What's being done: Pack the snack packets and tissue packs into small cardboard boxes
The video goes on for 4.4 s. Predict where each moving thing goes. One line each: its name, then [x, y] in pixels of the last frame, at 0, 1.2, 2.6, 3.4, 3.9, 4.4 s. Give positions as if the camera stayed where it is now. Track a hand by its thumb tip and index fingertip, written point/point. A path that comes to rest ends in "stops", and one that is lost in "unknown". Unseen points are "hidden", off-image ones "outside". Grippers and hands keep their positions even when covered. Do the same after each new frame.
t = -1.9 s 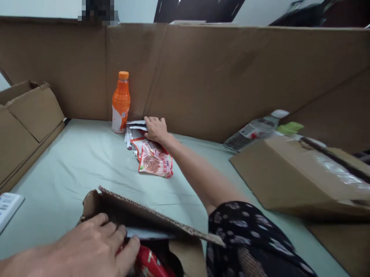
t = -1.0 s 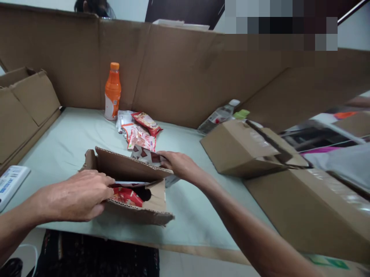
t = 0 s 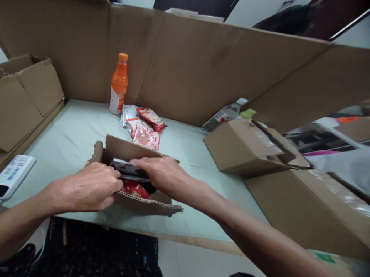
small taped cardboard box: [139, 177] [128, 179] [134, 186] [136, 180] [131, 186] [121, 177]
white packet with brown diamonds: [128, 168] [130, 176] [130, 176] [130, 176] hidden hidden
white packet with brown diamonds: hidden [149, 153] hidden [128, 169] hidden hidden
left hand: [109, 193]/[108, 199] [110, 189]/[111, 195] [112, 191]/[114, 194] [96, 184]/[107, 171] [104, 169]/[109, 152] [102, 181]/[115, 163]
right hand: [144, 171]/[128, 170] [152, 173]/[149, 169] unknown

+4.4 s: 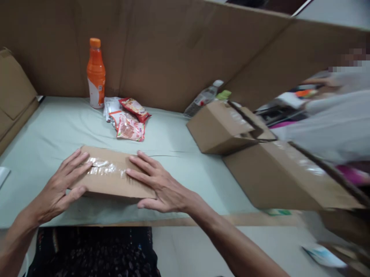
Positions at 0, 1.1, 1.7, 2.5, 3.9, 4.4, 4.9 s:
small taped cardboard box: [113, 174] [244, 165] stops
small cardboard box with clear tape: [5, 112] [5, 112] [5, 112] [119, 164] [117, 179] [115, 176] [116, 164]
red snack packet: [135, 109] [135, 109] [135, 109] [135, 109] hidden [116, 164] [120, 179]
left hand: [84, 185]/[94, 164] [139, 204]/[149, 193] [10, 143]/outside [86, 178]/[98, 179] [81, 180]/[86, 186] [76, 182]/[81, 182] [90, 190]/[97, 192]
right hand: [135, 209]/[124, 174] [261, 181]/[284, 167] [102, 238]/[90, 214] [160, 163]/[148, 154] unknown

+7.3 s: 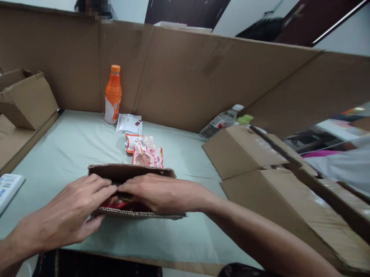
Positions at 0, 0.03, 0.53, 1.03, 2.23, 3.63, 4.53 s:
small cardboard box with clear tape: [136, 192] [136, 192] [139, 190] [134, 197] [128, 193] [211, 195] [221, 145]
pink and white snack packet: [148, 157] [148, 157] [147, 157] [230, 151] [129, 185] hidden hidden
left hand: [97, 209]/[118, 196] [97, 211]/[117, 200] [97, 210]/[108, 203] [98, 213]/[98, 218] [96, 203]/[99, 188] [172, 169]/[174, 159] [135, 210]/[145, 200]

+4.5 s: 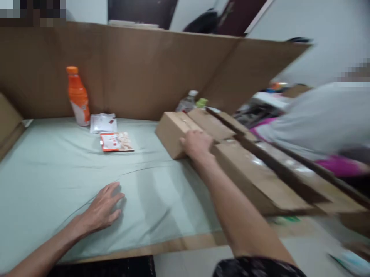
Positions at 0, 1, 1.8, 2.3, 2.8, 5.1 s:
small cardboard box with torn edges: hidden outside [71, 178] [62, 183] [64, 201] [64, 192]
orange and white snack packet: [116, 142] [116, 142] [113, 144] [143, 121] [52, 186] [87, 198]
white packet with brown diamonds: [103, 123] [103, 123] [103, 123] [103, 123] [103, 123] [78, 189]
left hand: [115, 210]/[124, 198] outside [33, 211]/[53, 210] [33, 210]/[51, 210] [34, 217]/[40, 220] [51, 216]/[50, 217]
right hand: [182, 134]/[192, 135] [127, 181]/[126, 173] [115, 153]/[112, 142] [142, 120]/[142, 122] [71, 188]/[69, 190] [86, 188]/[84, 194]

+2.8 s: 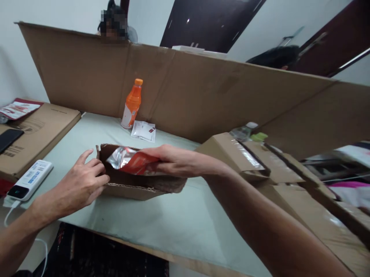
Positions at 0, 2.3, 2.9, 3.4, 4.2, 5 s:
small cardboard box with torn edges: [139, 175] [134, 170] [139, 171] [137, 172] [134, 174] [132, 170]
orange and white snack packet: [133, 161] [135, 183] stops
white packet with brown diamonds: [144, 131] [128, 174] [132, 176] stops
white packet with brown mark: hidden [142, 128] [145, 129] [155, 133] [127, 171] [128, 164]
left hand: [102, 181]/[104, 185] [110, 186]/[111, 186] [116, 186]/[124, 182] unknown
right hand: [143, 168]/[136, 170] [135, 175]/[131, 180] [153, 126]/[155, 126] [157, 130]/[159, 131] [146, 171]/[131, 166] [160, 190]/[155, 172]

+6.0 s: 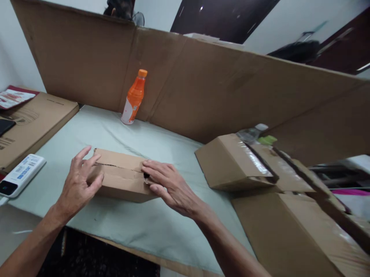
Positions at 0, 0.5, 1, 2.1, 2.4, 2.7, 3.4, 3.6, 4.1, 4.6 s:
small cardboard box with torn edges: [123, 175] [122, 171] [186, 212] [265, 218] stops
left hand: [99, 172]/[102, 159] [99, 169]/[108, 162] [161, 177]/[173, 181] [139, 227]/[145, 215] [135, 257]/[144, 237] [116, 214]/[121, 200] [108, 208]/[110, 190] [109, 208]/[110, 191] [109, 208]/[110, 191] [107, 211]/[108, 196]
right hand: [150, 182]/[138, 169] [138, 169]/[133, 154] [200, 266]/[210, 224] [226, 225]/[240, 209] [161, 195]/[162, 184] [161, 213]/[162, 198] [170, 251]/[169, 229] [165, 254]/[170, 234] [168, 253]/[171, 233] [171, 259]/[171, 240]

